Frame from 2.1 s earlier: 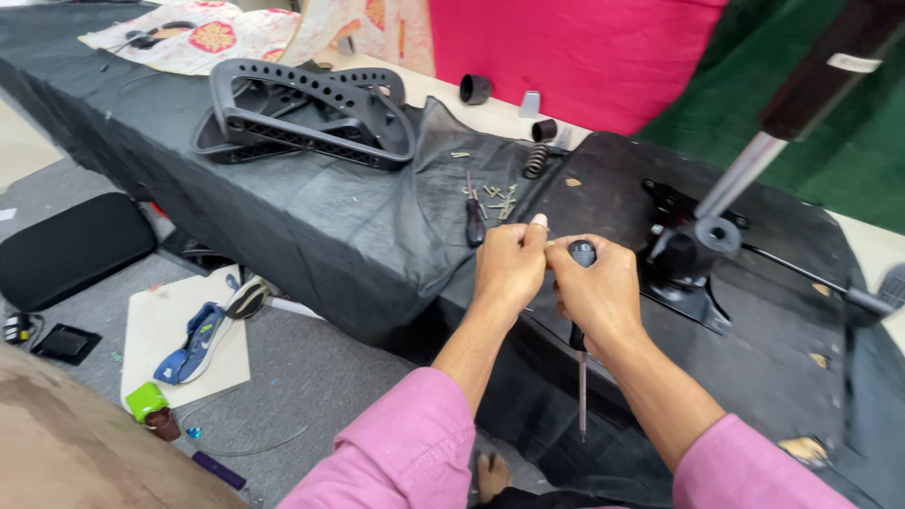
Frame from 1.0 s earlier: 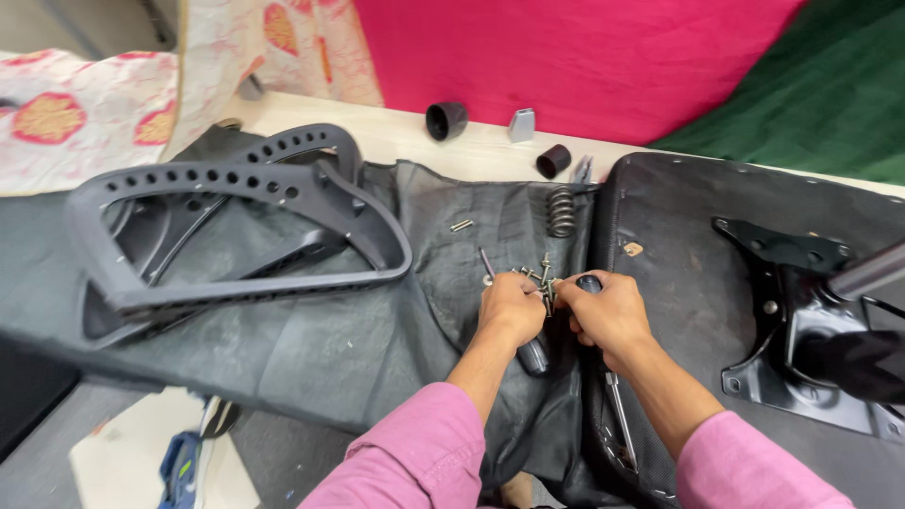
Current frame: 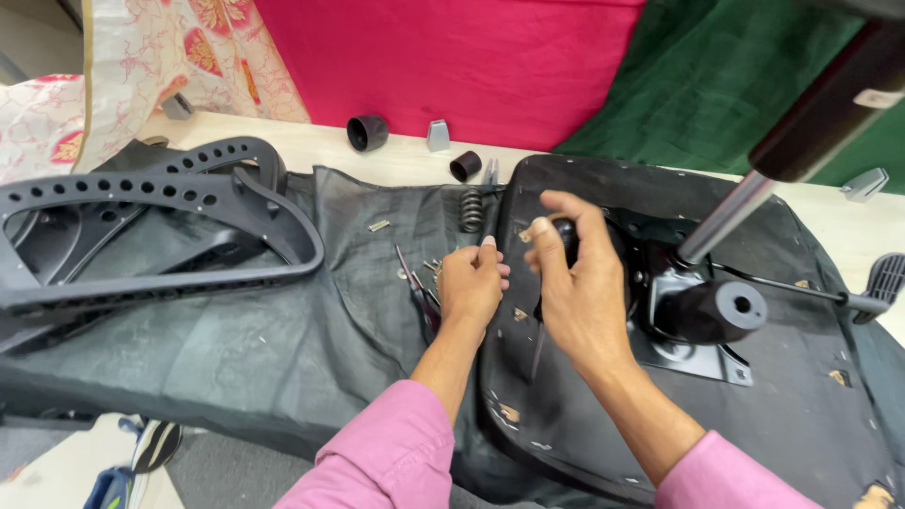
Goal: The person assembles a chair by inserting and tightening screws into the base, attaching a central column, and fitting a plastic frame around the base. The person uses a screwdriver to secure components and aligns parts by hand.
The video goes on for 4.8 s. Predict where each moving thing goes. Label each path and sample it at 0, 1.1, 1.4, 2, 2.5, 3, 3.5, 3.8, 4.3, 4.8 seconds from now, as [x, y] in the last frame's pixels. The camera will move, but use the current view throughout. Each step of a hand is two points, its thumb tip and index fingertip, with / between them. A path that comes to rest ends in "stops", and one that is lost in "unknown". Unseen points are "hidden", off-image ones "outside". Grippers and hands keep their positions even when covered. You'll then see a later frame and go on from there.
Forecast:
large black-handled screwdriver: [557, 269] [580, 340] [582, 340] [608, 358] [624, 355] [756, 313] [734, 270] [729, 270] [715, 267] [717, 267]
black tilt tension knob: [718, 311] [718, 311] [718, 311] [718, 311] [718, 311] [718, 311] [699, 301] [698, 299] [693, 312] [690, 308]
left hand: [493, 238]/[505, 260] [560, 346]/[554, 330] [565, 348]/[559, 330] [587, 362]/[548, 313] [602, 352]/[569, 295] [617, 350]/[585, 306] [614, 347]/[584, 309] [618, 349]/[586, 310] [617, 345]/[592, 314] [609, 343]/[591, 316]
right hand: [540, 231]/[547, 206] [582, 368]/[593, 358] [584, 369]/[596, 358] [622, 387]/[634, 373] [632, 382]/[651, 389] [694, 316]/[775, 308] [672, 292]/[719, 281] [678, 296]/[719, 278] [675, 303]/[728, 265] [681, 308]/[732, 268]

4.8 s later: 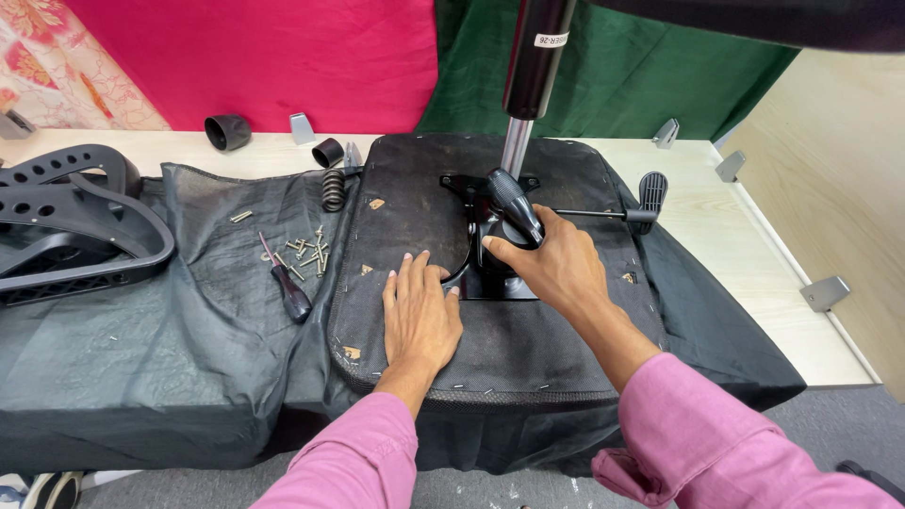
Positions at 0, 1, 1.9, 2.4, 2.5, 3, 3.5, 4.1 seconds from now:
large black-handled screwdriver: [516, 208] [519, 211] [522, 216] [534, 231] [544, 237] [608, 243] [598, 217] [596, 210]
chair base with central column and black mounting plate: [496, 222] [498, 223] [500, 227] [510, 237] [517, 239] [541, 248] [537, 238] [534, 229]
black tilt tension knob: [502, 246] [503, 243] [506, 248] [527, 260] [537, 263] [583, 268] [581, 250] [579, 235]
left hand: [455, 292]/[440, 273] [446, 291]/[439, 277] [481, 311]/[444, 280] [490, 312]/[446, 308] [492, 312]/[448, 307] [501, 317]/[449, 280] [569, 196]/[541, 163] [556, 184]/[533, 173]
right hand: [488, 245]/[535, 209] [490, 248]/[538, 212] [494, 254]/[540, 218] [512, 270]/[547, 227] [530, 278]/[562, 234] [578, 277]/[624, 235] [569, 252]/[607, 249] [568, 246]/[605, 227]

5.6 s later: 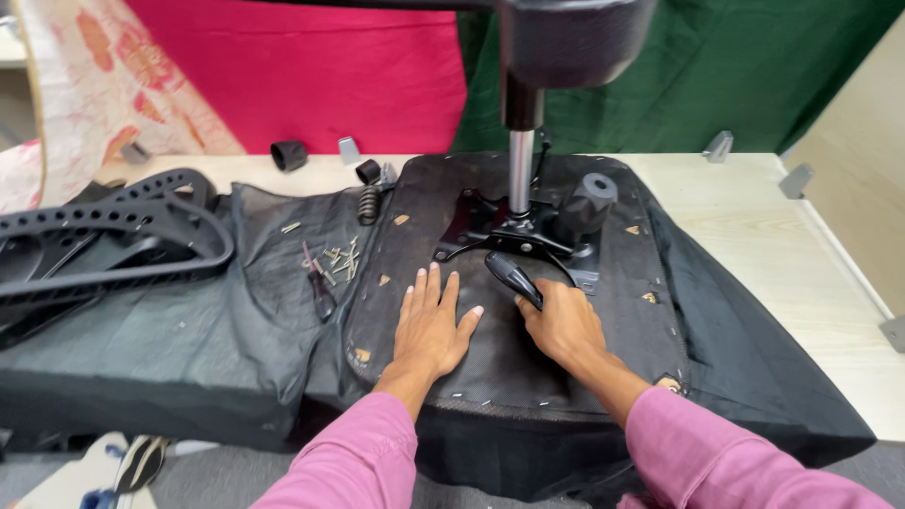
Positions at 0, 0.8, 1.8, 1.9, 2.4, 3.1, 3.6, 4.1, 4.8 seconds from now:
large black-handled screwdriver: [516, 281] [338, 266] [237, 247] [237, 245] [241, 252] [246, 247] [327, 219] [518, 259] [669, 277]
left hand: [478, 310]/[451, 272] [330, 278]/[336, 278] [190, 243]/[207, 267] [184, 247]/[208, 278] [207, 260]/[227, 282] [175, 256]/[173, 289] [268, 241]/[268, 253] [383, 233]/[386, 244] [536, 277]/[527, 285]
right hand: [519, 297]/[528, 292] [340, 284]/[351, 283] [233, 263]/[260, 269] [226, 260]/[254, 274] [223, 267]/[252, 285] [230, 259]/[255, 274] [313, 233]/[340, 236] [502, 275]/[525, 277] [666, 287]/[680, 285]

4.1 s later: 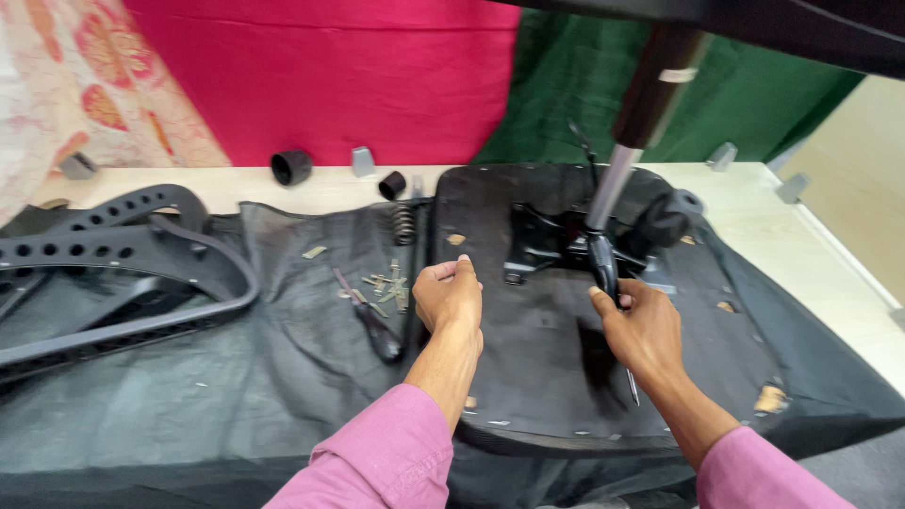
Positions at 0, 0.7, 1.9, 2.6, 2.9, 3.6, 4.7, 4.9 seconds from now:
large black-handled screwdriver: [607, 276] [736, 281] [728, 177] [725, 207] [696, 242] [633, 268] [675, 265] [675, 265]
chair base with central column and black mounting plate: [584, 247] [584, 247] [591, 242] [575, 255] [548, 263] [532, 270] [531, 264] [528, 260]
black tilt tension knob: [666, 221] [666, 221] [667, 213] [658, 238] [621, 268] [576, 283] [583, 274] [584, 270]
left hand: [466, 258]/[463, 269] [628, 293]/[614, 301] [638, 269]/[590, 261] [603, 288]/[526, 250] [556, 303]/[487, 244] [546, 327]/[516, 296] [583, 333]/[518, 295] [576, 331]/[512, 292]
right hand: [595, 294]/[611, 293] [734, 291]/[739, 287] [672, 184]/[693, 199] [670, 207]/[683, 228] [640, 241]/[642, 262] [626, 273]/[635, 253] [561, 265]/[595, 235] [559, 266]/[589, 250]

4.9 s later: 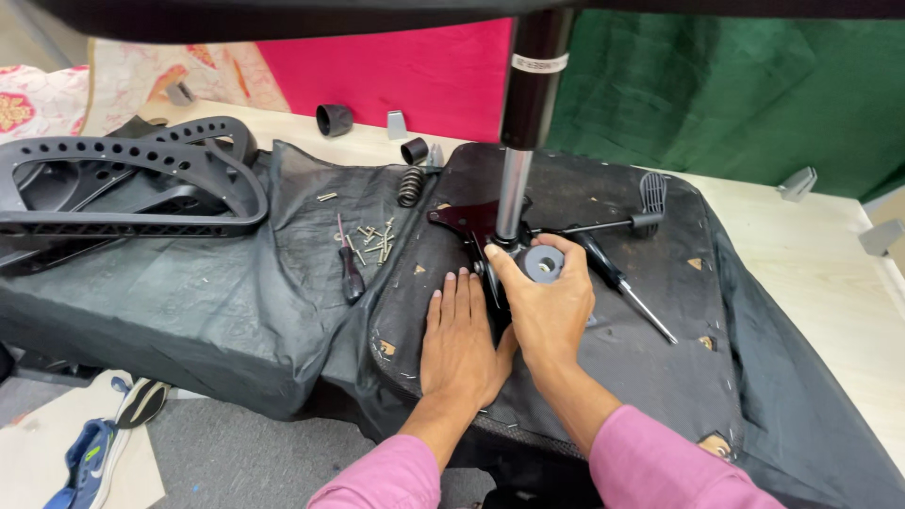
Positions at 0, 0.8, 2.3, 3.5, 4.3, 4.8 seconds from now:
left hand: [518, 325]/[468, 273] [528, 300]/[467, 237] [521, 299]/[481, 229] [544, 306]/[481, 233] [526, 319]/[486, 235] [523, 323]/[483, 235]
right hand: [494, 250]/[538, 244] [491, 259]/[546, 245] [495, 256]/[570, 220] [509, 286]/[510, 261] [503, 267]/[527, 249] [497, 271]/[530, 257]

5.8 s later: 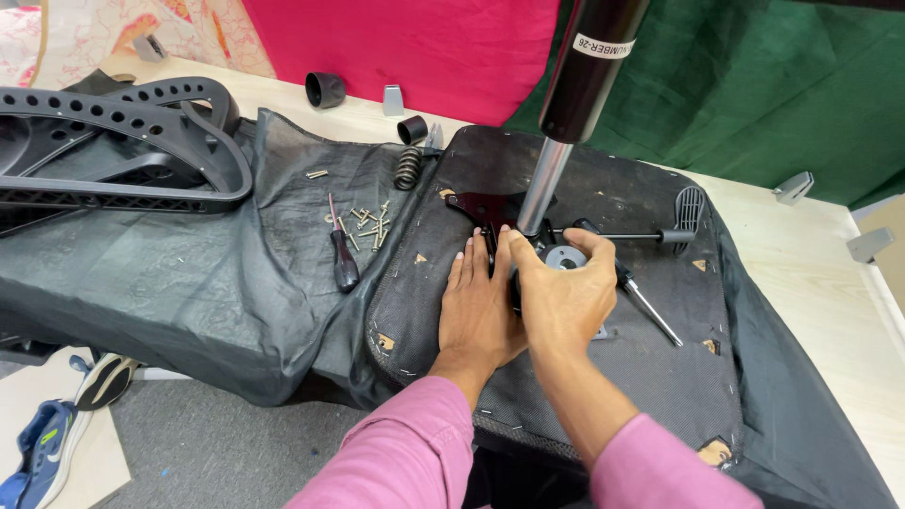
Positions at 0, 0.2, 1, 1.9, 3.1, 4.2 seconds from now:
left hand: [533, 309]/[498, 224] [533, 308]/[499, 223] [555, 312]/[502, 218] [544, 311]/[504, 221] [537, 310]/[504, 221] [532, 296]/[512, 225]
right hand: [518, 240]/[571, 241] [525, 250]/[562, 245] [526, 286]/[527, 267] [526, 258]/[551, 249] [525, 257]/[559, 248] [527, 257]/[562, 245]

